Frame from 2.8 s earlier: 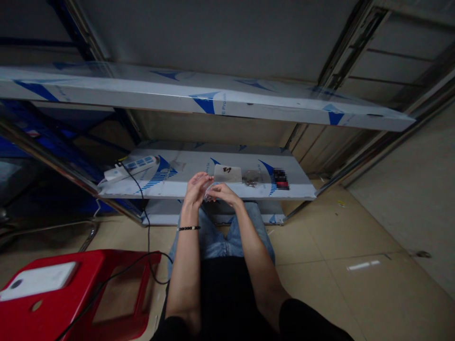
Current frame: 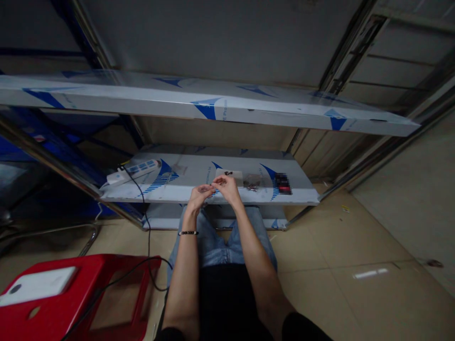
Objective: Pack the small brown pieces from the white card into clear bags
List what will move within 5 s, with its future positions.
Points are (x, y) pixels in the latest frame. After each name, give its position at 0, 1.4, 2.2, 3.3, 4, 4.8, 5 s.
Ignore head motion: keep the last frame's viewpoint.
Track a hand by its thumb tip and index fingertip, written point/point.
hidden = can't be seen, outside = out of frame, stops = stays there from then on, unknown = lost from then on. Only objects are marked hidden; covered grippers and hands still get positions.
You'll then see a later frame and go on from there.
small clear plastic bag: (210, 194) (212, 189) (214, 188) (214, 192) (219, 195) (229, 189) (227, 187)
left hand: (217, 190)/(214, 190) (207, 180)/(207, 180) (210, 180)/(210, 181) (216, 183)/(214, 183) (217, 187)/(216, 187) (228, 191)/(227, 193) (226, 189)/(223, 189)
right hand: (212, 184)/(213, 183) (210, 189)/(211, 191) (220, 178)/(220, 182) (216, 181)/(216, 186) (220, 187)/(220, 190) (233, 181)/(231, 185) (226, 183)/(226, 187)

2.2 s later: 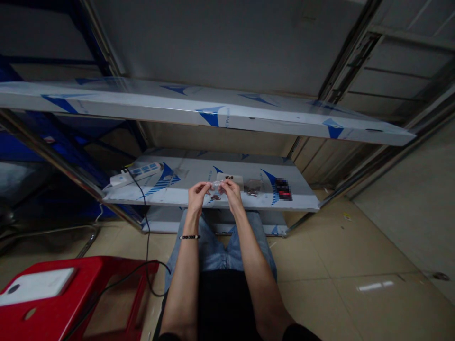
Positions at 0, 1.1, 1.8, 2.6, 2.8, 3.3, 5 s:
small clear plastic bag: (215, 191) (215, 196) (219, 199) (229, 193) (227, 191) (252, 184) hidden
small clear plastic bag: hidden hidden hidden hidden hidden (185, 166) (219, 184)
left hand: (211, 184)/(211, 185) (217, 186)/(215, 187) (218, 191)/(216, 191) (229, 196)/(227, 197) (226, 193)/(224, 193) (221, 188)/(222, 189) (218, 188)/(211, 176)
right hand: (221, 182)/(221, 186) (217, 185)/(217, 190) (221, 191)/(221, 194) (233, 185)/(232, 189) (226, 188)/(226, 191) (247, 184)/(250, 184) (227, 187)/(222, 181)

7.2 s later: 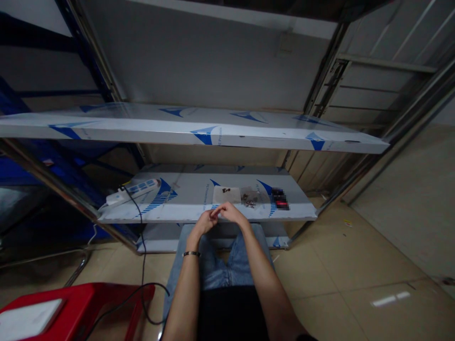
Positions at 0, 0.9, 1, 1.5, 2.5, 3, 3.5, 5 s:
small clear plastic bag: (215, 216) (206, 220) (207, 220) (209, 215) (213, 213) (206, 213) (207, 215) (211, 215)
small brown piece: hidden (226, 190) (226, 191) (221, 198) (216, 205) hidden hidden hidden
small brown piece: hidden hidden hidden hidden hidden hidden (226, 191) (217, 196)
left hand: (216, 223)/(219, 220) (212, 219)/(211, 219) (213, 219)/(212, 219) (211, 217)/(212, 213) (216, 214)/(216, 211) (212, 208)/(210, 207) (214, 210)/(212, 209) (217, 208)/(213, 206)
right hand: (221, 214)/(214, 217) (228, 192)/(227, 192) (228, 191)/(227, 191) (220, 199)/(219, 198) (217, 206)/(213, 204) (229, 196)/(227, 193) (228, 190)/(228, 192) (219, 197)/(214, 194)

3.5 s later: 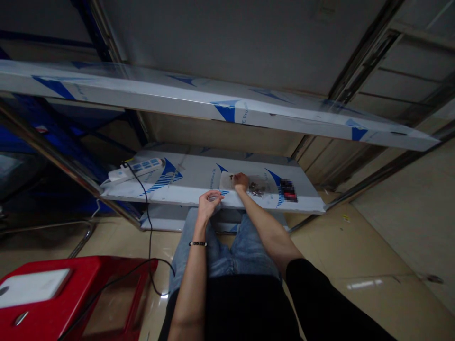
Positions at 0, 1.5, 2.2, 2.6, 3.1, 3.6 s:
right hand: (236, 176)/(235, 178) (231, 183)/(225, 179) (236, 183)/(232, 177) (242, 183)/(241, 179) (239, 178)/(238, 176) unknown

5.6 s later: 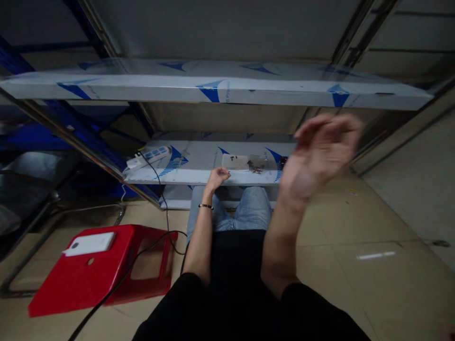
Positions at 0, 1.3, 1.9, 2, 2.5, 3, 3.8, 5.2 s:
small brown piece: hidden hidden (237, 159) (237, 159) (236, 158) (225, 168) hidden hidden
left hand: (231, 176)/(229, 175) (227, 171)/(225, 170) (224, 170)/(222, 170) (225, 171)/(223, 171) (227, 173)/(224, 172) (230, 175)/(226, 173) (228, 168)/(225, 168) (220, 162)/(220, 164)
right hand: (298, 131)/(297, 129) (235, 165)/(232, 163) (238, 159)/(237, 159) (238, 158)/(238, 159) (235, 156)/(237, 157) (223, 168)/(224, 168) (229, 162)/(231, 164) (229, 162)/(230, 164)

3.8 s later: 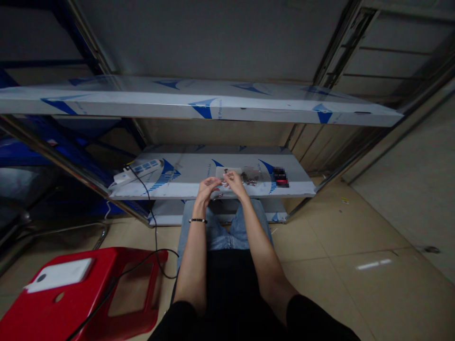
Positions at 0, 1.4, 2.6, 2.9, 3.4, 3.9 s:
small clear plastic bag: (218, 189) (218, 182) (218, 184) (218, 185) (219, 191) (227, 193)
left hand: (222, 181)/(219, 181) (213, 175)/(213, 177) (217, 177)/(217, 179) (218, 178)/(217, 180) (214, 182)/(215, 184) (224, 190)/(223, 190)
right hand: (222, 176)/(225, 177) (222, 176)/(223, 178) (217, 177)/(218, 181) (217, 177)/(219, 182) (217, 182)/(220, 186) unknown

